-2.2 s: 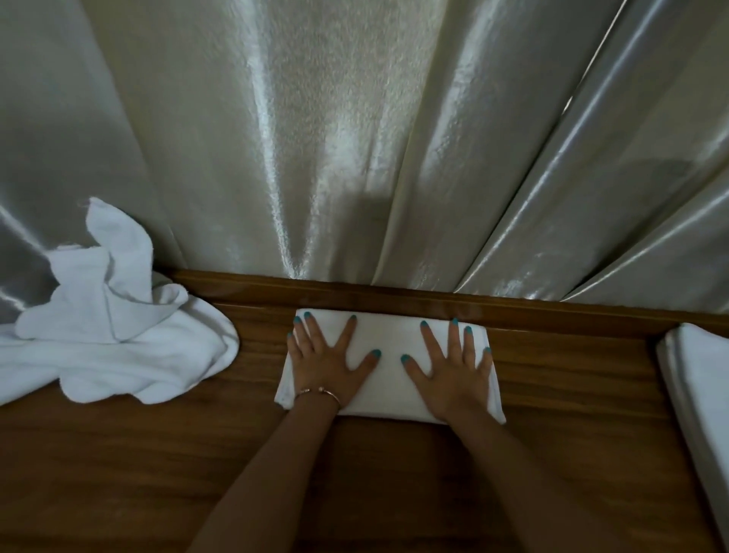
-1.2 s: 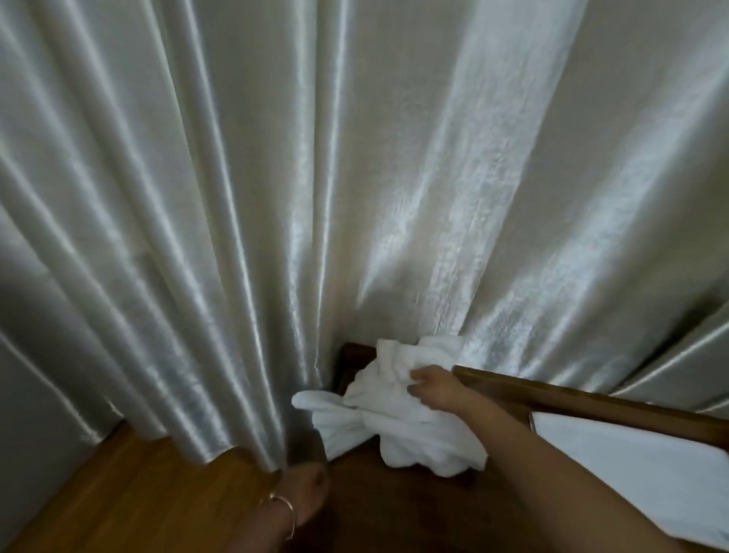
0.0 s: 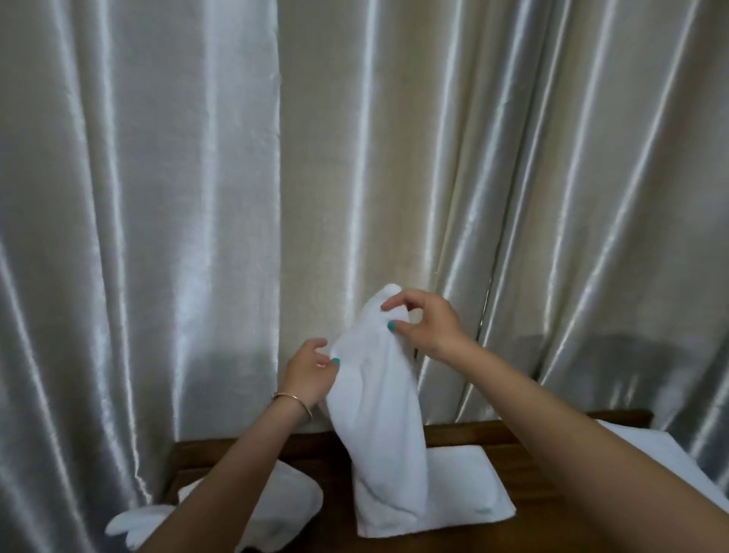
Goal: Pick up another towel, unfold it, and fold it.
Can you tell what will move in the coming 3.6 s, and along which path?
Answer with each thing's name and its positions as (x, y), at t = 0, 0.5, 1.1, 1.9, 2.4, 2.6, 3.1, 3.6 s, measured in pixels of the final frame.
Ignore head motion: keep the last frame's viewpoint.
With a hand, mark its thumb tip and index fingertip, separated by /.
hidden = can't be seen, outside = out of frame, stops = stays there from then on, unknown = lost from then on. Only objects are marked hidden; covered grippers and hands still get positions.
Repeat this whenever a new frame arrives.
white towel: (378, 410) (448, 448) (459, 448) (471, 449) (447, 382) (428, 364) (402, 415) (449, 445)
left hand: (334, 359)/(327, 344) (443, 412)/(449, 397) (462, 397)/(444, 390) (511, 341)/(501, 338) (449, 248)/(448, 268) (400, 206)/(403, 223) (292, 214)/(288, 204) (456, 375)/(442, 364)
right hand: (390, 324)/(383, 310) (466, 340)/(444, 302) (497, 340)/(495, 329) (477, 300)/(485, 289) (437, 338)/(440, 338) (414, 387)/(414, 380) (447, 383)/(455, 403) (440, 335)/(452, 352)

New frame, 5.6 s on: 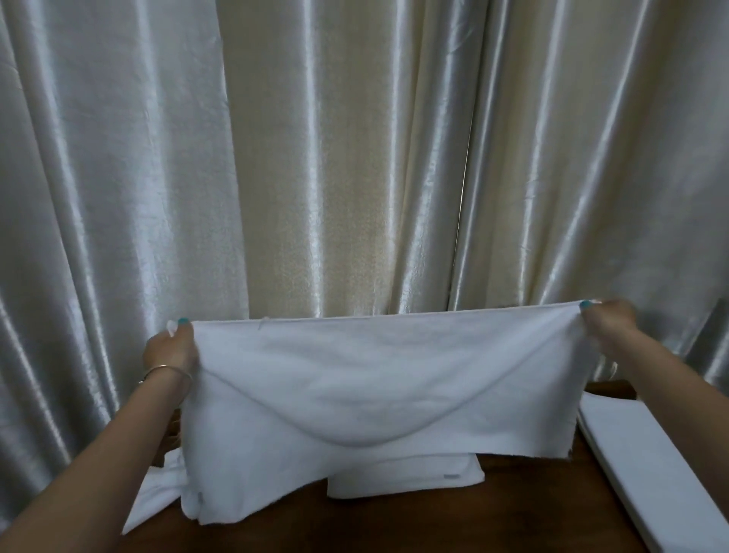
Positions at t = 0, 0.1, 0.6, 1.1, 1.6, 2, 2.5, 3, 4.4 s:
white towel: (382, 388) (382, 398) (382, 446) (378, 427) (378, 436) (388, 431) (391, 437) (395, 441) (326, 369)
left hand: (184, 321)/(185, 338) (181, 325)/(183, 343) (271, 315)/(271, 325) (369, 333)/(367, 338) (365, 342)/(380, 339) (358, 331)/(370, 339) (370, 330)/(383, 335) (369, 337)/(375, 350) (244, 257)/(251, 265)
right hand: (589, 307)/(592, 312) (582, 310)/(587, 315) (500, 313)/(510, 318) (371, 324)/(382, 323) (376, 337)/(367, 325) (383, 333)/(383, 331) (385, 328)/(382, 326) (387, 328)/(383, 327) (436, 327)/(435, 337)

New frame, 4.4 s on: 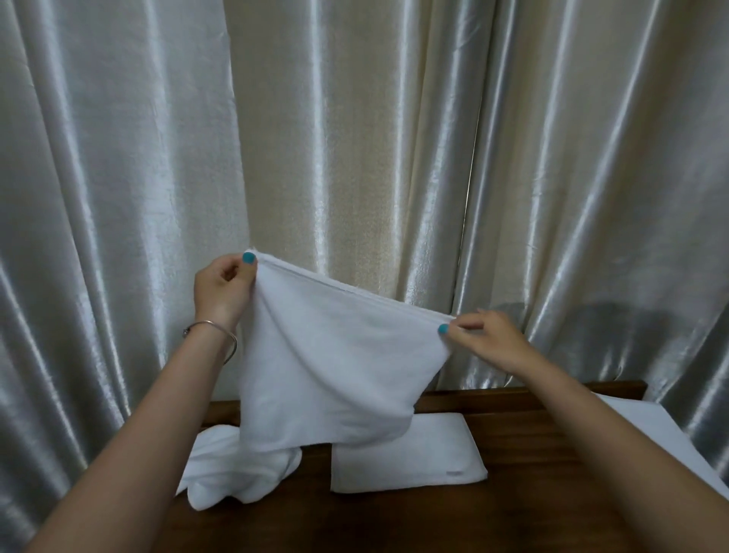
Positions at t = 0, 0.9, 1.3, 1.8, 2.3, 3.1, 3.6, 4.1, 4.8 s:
white towel: (330, 365) (396, 403) (422, 441) (418, 506) (428, 514) (431, 503) (425, 499) (422, 510) (426, 514)
left hand: (251, 254)/(257, 262) (288, 323)/(286, 349) (300, 344)/(298, 360) (329, 412)/(327, 424) (419, 430)/(419, 420) (476, 445)/(486, 443) (483, 459)/(489, 438) (469, 465)/(445, 444) (415, 452)/(390, 432)
right hand: (441, 325)/(439, 335) (502, 332)/(503, 333) (539, 344)/(542, 346) (484, 409)/(490, 409) (484, 469)/(479, 443) outside/(510, 517) outside (488, 456)/(487, 457) (456, 415)/(460, 417)

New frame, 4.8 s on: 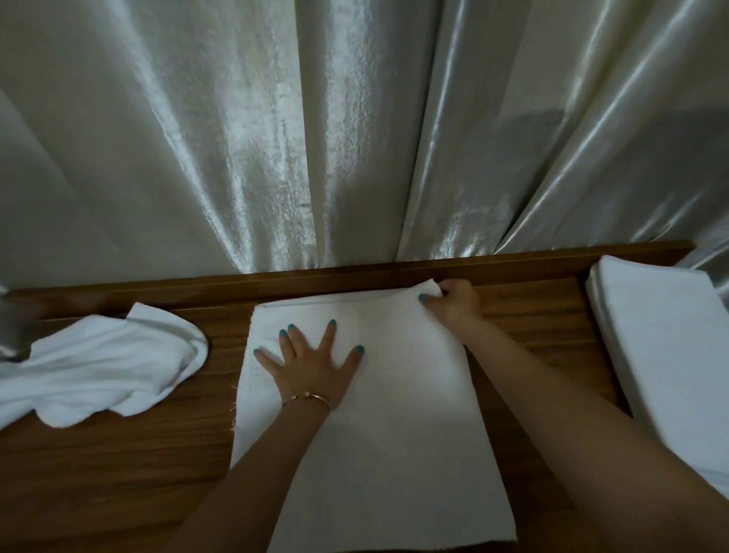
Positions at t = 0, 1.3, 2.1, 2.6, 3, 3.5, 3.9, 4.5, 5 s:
white towel: (367, 416) (337, 340) (371, 432) (368, 436) (375, 471) (375, 468) (377, 463) (362, 404) (343, 337)
left hand: (357, 346)/(328, 319) (148, 290)/(142, 299) (255, 317)/(250, 322) (261, 349)/(259, 338) (258, 522)/(265, 513) outside/(278, 541) (286, 455)/(236, 447) (251, 398)/(255, 375) (254, 329)/(235, 306)
right hand: (421, 295)/(426, 296) (524, 207)/(522, 210) (475, 293)/(485, 300) (488, 336)/(485, 331) (513, 484)/(507, 474) (497, 537)/(497, 511) (469, 423)/(497, 430) (489, 363)/(488, 371) (432, 302)/(436, 308)

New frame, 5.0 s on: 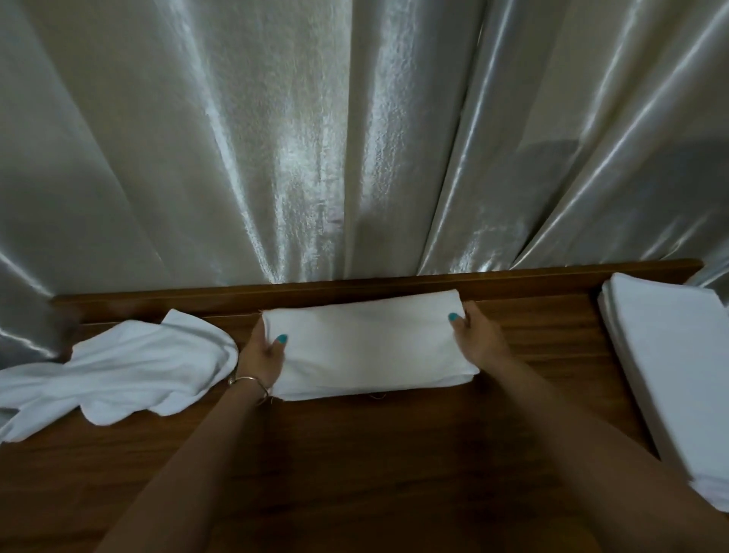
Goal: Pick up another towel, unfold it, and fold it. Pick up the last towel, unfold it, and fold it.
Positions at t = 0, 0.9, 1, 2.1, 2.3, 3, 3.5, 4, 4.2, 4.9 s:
white towel: (123, 372) (123, 372) (123, 372) (63, 375) (71, 404) outside (41, 308) (306, 468) (404, 452) (213, 274)
left hand: (284, 336)/(265, 314) (360, 334)/(309, 305) (360, 333)/(309, 304) (121, 379)/(144, 357) (97, 362)/(118, 348) outside/(31, 242) outside (291, 148)/(331, 136) (322, 193)/(305, 221) outside
right hand: (453, 313)/(456, 319) (394, 333)/(443, 300) (394, 332)/(441, 299) (102, 414)/(168, 333) (116, 385)/(176, 361) (47, 330)/(17, 286) (89, 233)/(208, 229) (256, 246)/(231, 191) (337, 232)/(345, 148) (452, 253)/(455, 257)

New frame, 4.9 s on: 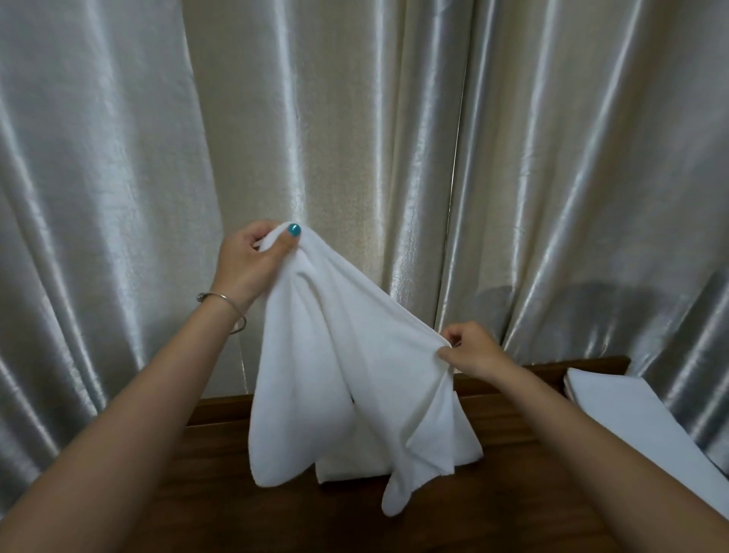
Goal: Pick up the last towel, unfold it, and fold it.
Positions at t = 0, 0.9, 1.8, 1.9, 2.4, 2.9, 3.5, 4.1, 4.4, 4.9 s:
white towel: (347, 365) (406, 387) (372, 411) (373, 417) (405, 403) (412, 404) (386, 454) (378, 426) (383, 424) (386, 423)
left hand: (296, 229)/(292, 240) (285, 328)/(254, 339) (283, 334)/(283, 338) (282, 338)/(286, 333) (261, 337)/(250, 351) (252, 333)/(241, 350) (349, 303)/(354, 312) (370, 320)/(374, 309) (373, 325)/(378, 314) (388, 318)/(389, 306)
right hand: (445, 354)/(447, 356) (518, 265)/(517, 269) (526, 298)/(532, 312) (522, 296)/(535, 306) (565, 311)/(567, 311) (566, 301)/(579, 308) (460, 325)/(460, 312) (405, 335)/(399, 337) (393, 322)/(393, 335) (388, 316)/(398, 318)

